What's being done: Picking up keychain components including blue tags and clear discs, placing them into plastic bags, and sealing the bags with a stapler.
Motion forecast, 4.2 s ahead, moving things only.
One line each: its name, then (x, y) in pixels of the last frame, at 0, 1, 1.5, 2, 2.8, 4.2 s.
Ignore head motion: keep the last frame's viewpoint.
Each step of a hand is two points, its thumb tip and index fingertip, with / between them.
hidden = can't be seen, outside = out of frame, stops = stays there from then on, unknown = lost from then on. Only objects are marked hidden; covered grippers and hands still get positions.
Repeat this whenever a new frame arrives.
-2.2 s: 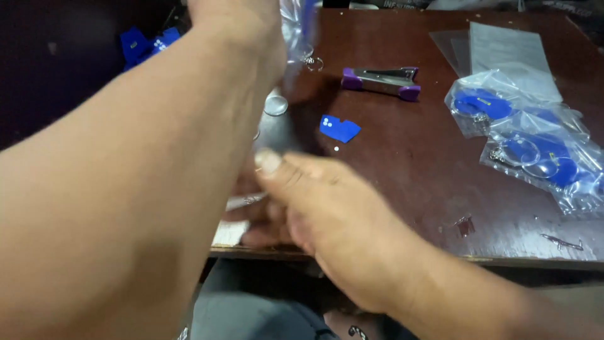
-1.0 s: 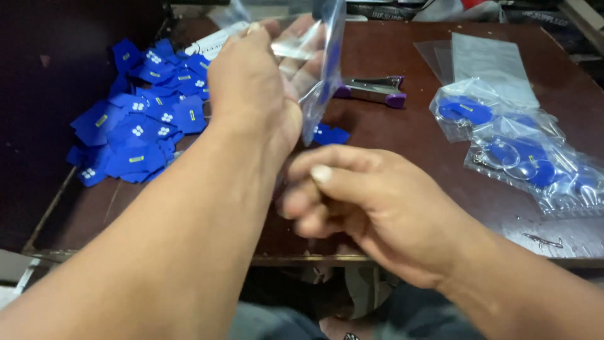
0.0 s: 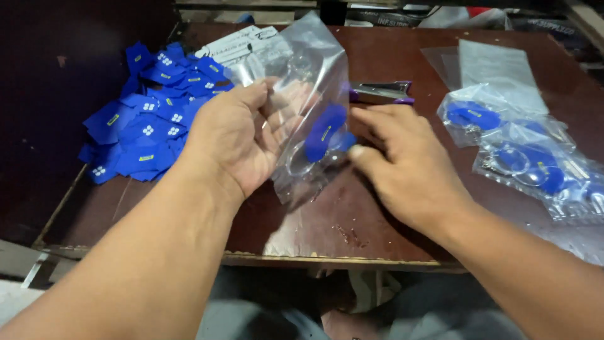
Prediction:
clear plastic bag containing keychain parts: (310, 109) (323, 105) (342, 142) (340, 139) (348, 145) (358, 153)
blue tag with white dots: (345, 142) (354, 138) (407, 106) (409, 103) (388, 67) (379, 75)
left hand: (265, 91)/(275, 82) (279, 87)/(291, 86) (322, 103)/(326, 108) (310, 105)/(318, 100) (315, 110)/(323, 112) (331, 117)/(338, 114)
right hand: (356, 149)/(351, 109) (366, 138)/(371, 145) (406, 118)/(413, 98) (411, 115)/(409, 97) (401, 71)/(404, 72) (399, 76)/(401, 77)

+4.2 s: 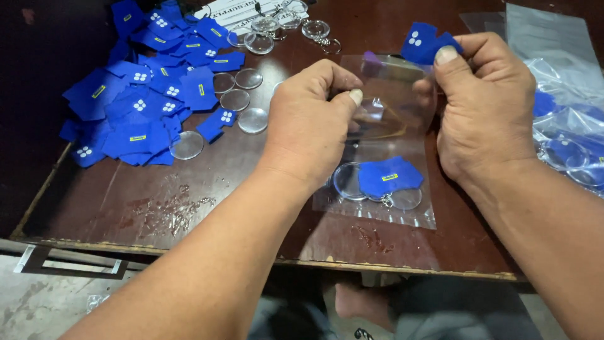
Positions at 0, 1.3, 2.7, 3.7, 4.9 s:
clear plastic bag containing keychain parts: (382, 142) (387, 144) (381, 146) (382, 152) (381, 154)
blue tag with white dots: (429, 46) (406, 67) (408, 73) (411, 68) (405, 75)
left hand: (354, 98)/(363, 95) (354, 96)/(356, 106) (357, 95)/(357, 99) (358, 102)/(359, 109) (359, 104)/(361, 112)
right hand: (440, 50)/(443, 51) (415, 64)/(416, 69) (414, 70)/(412, 76) (424, 66)/(422, 73) (418, 72)/(416, 84)

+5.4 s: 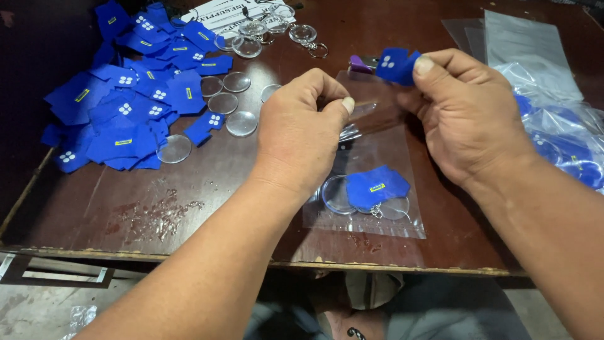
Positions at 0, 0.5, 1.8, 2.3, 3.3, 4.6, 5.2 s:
blue tag with white dots: (398, 67) (400, 68) (396, 71) (389, 76) (402, 57) (403, 60) (388, 48)
left hand: (345, 105)/(346, 113) (343, 107)/(347, 114) (346, 106)/(347, 113) (343, 101)/(343, 106) (333, 101)/(339, 100) (327, 105)/(329, 110) (330, 106)/(334, 110)
right hand: (413, 63)/(416, 67) (415, 64)/(416, 69) (410, 67)/(410, 74) (398, 75)/(399, 81) (409, 63)/(409, 59) (415, 61)/(417, 62) (405, 44)/(411, 52)

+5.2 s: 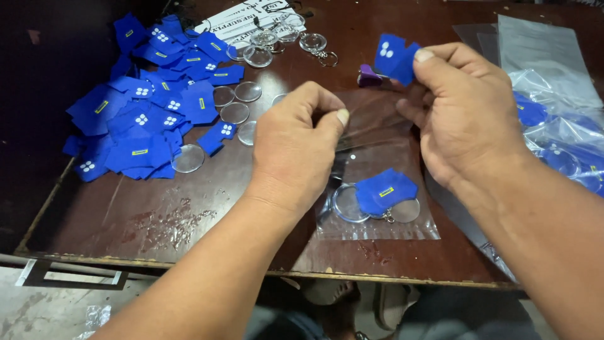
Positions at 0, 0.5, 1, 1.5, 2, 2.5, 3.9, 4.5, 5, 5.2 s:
blue tag with white dots: (397, 59) (412, 62) (393, 65) (386, 73) (388, 76) (389, 77) (388, 73) (396, 66) (388, 72) (385, 77)
left hand: (339, 117)/(343, 121) (328, 115)/(330, 107) (338, 122)/(344, 123) (339, 118)/(344, 116) (334, 115)/(342, 125) (336, 113)/(339, 128) (337, 114)/(340, 130) stops
right hand: (414, 55)/(420, 63) (426, 64)/(427, 67) (406, 65)/(406, 67) (400, 71)/(402, 71) (404, 73)/(403, 77) (406, 71)/(409, 76) (408, 73)/(408, 71) (410, 74)/(418, 70) (403, 77)/(407, 75) (400, 80)/(403, 78)

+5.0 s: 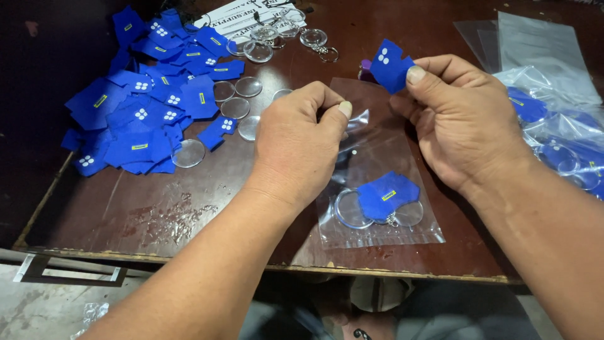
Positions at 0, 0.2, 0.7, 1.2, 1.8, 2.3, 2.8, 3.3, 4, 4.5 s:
blue tag with white dots: (392, 66) (388, 71) (387, 72) (397, 60) (389, 68) (377, 79) (379, 75) (390, 74) (392, 74) (414, 53)
left hand: (341, 108)/(345, 127) (341, 108)/(346, 125) (342, 106)/(343, 126) (344, 111)/(341, 132) (342, 111)/(341, 130) (340, 109)/(345, 124) (334, 103)/(342, 115) (334, 107)/(339, 103) (338, 95)/(340, 114) (333, 105)/(342, 111)
right hand: (407, 71)/(411, 69) (403, 74)/(406, 72) (400, 75)/(406, 71) (413, 67)/(419, 63) (405, 73)/(412, 70) (391, 84)/(395, 84) (393, 76)/(399, 75) (403, 73)/(408, 73) (405, 76)/(411, 73) (427, 63)/(432, 60)

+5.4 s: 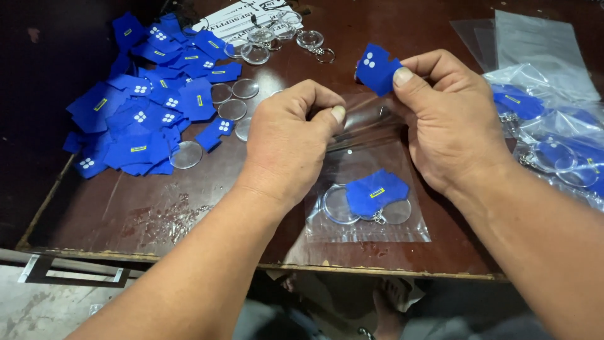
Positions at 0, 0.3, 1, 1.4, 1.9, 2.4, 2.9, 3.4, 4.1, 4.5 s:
clear plastic bag containing keychain parts: (367, 165) (367, 166) (367, 164) (366, 165) (364, 163) (360, 160) (342, 170) (348, 168) (356, 167) (354, 166)
blue tag with white dots: (378, 71) (383, 65) (368, 83) (359, 93) (349, 117) (349, 117) (357, 122) (400, 101) (424, 47) (366, 86)
left hand: (339, 115)/(345, 115) (339, 116)/(348, 116) (332, 110)/(339, 112) (328, 107)/(339, 105) (327, 105)/(337, 105) (320, 97)/(324, 101) (321, 105)/(326, 108) (322, 103)/(328, 105) (328, 103)/(332, 100) (320, 98)/(324, 101)
right hand: (393, 73)/(399, 72) (398, 68)/(405, 68) (382, 86)/(386, 86) (379, 87)/(379, 90) (375, 88)/(372, 66) (381, 98)/(374, 77) (367, 121)/(368, 108) (402, 104)/(403, 91) (424, 62)/(429, 64) (372, 98)/(377, 96)

